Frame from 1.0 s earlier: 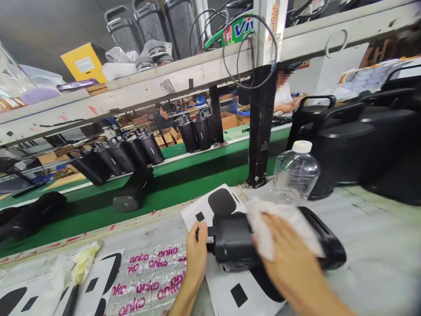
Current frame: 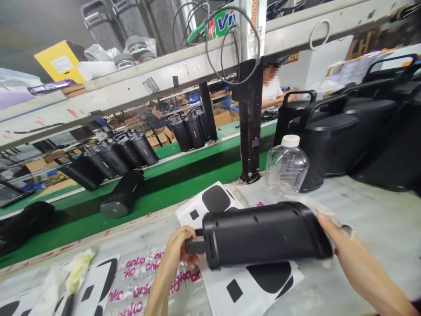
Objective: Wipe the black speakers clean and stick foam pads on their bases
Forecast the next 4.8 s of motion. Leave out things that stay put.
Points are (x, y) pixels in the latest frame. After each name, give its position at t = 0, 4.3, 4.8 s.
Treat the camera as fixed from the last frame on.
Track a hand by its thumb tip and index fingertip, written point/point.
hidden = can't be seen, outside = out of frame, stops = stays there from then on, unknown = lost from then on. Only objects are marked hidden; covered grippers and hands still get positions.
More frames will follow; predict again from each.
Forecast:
black speaker with handle: (263, 235) (239, 226) (238, 229)

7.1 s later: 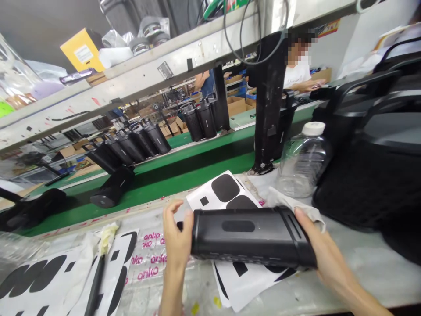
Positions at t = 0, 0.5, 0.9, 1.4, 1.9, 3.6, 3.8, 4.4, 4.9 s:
black speaker with handle: (250, 237) (239, 221) (205, 204) (193, 194) (222, 213) (228, 214) (220, 217) (243, 214) (244, 212)
white wiping cloth: (299, 209) (319, 234) (307, 220) (308, 217) (308, 217) hidden hidden hidden hidden
black foam pad with cutout: (274, 250) (274, 250) (274, 250) (274, 250) (267, 250) (370, 251) (299, 258) (260, 258) (257, 247)
left hand: (194, 211)/(192, 204) (256, 249)/(253, 193) (225, 236)/(184, 200) (211, 216)/(145, 189) (235, 243)/(197, 221) (251, 257)/(186, 209) (246, 246)/(189, 196) (263, 272)/(186, 207) (261, 268)/(188, 204)
right hand: (291, 203)/(280, 203) (324, 214)/(301, 217) (305, 212)/(290, 213) (278, 239)/(252, 234) (266, 234)/(245, 228) (350, 234)/(349, 188) (300, 238)/(303, 197) (269, 236)/(275, 200) (266, 238)/(273, 199)

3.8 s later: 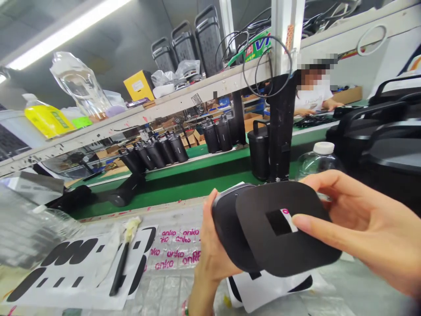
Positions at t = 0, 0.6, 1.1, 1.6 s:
black speaker with handle: (234, 226) (251, 226) (251, 223) (252, 222)
black foam pad with cutout: (287, 228) (257, 225) (256, 221) (256, 219)
left hand: (257, 242)/(211, 193) (270, 262)/(211, 197) (269, 260)/(213, 196) (270, 256)/(216, 191)
right hand: (293, 222)/(299, 197) (270, 219)/(276, 196) stops

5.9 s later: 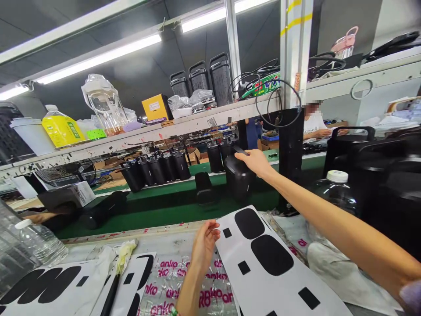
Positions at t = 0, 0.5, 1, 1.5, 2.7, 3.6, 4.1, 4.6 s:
black speaker with handle: (239, 175) (220, 199) (236, 195) (239, 196) (299, 225) (302, 235) stops
black foam pad with cutout: (272, 255) (272, 255) (272, 255) (270, 254) hidden (341, 227) (335, 225) (334, 225)
left hand: (212, 215)/(216, 217) (191, 192)/(175, 173) (243, 195)/(212, 173) (248, 198)/(221, 179) (314, 268)/(286, 210) (316, 273)/(279, 198) unknown
right hand: (235, 149)/(238, 152) (267, 224)/(263, 224) (263, 243)/(257, 239) (270, 247)/(258, 241) unknown

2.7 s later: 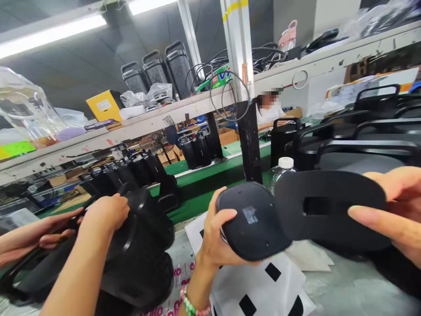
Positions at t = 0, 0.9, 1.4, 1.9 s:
black speaker with handle: (250, 222) (253, 231) stops
left hand: (266, 259)/(235, 211) (269, 263)/(228, 200) unknown

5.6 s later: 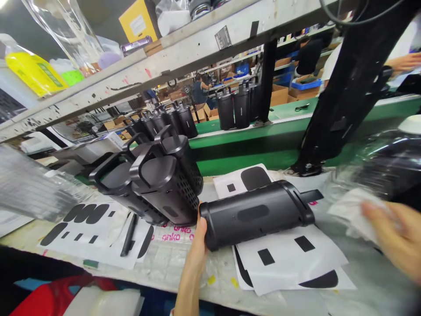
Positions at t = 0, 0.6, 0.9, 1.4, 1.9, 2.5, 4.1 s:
black speaker with handle: (255, 214) (249, 213) (257, 213) (272, 212) (259, 217) (274, 232) (280, 233)
white wiping cloth: hidden (268, 220) (328, 209) (255, 219) (343, 208) (330, 208) (369, 233)

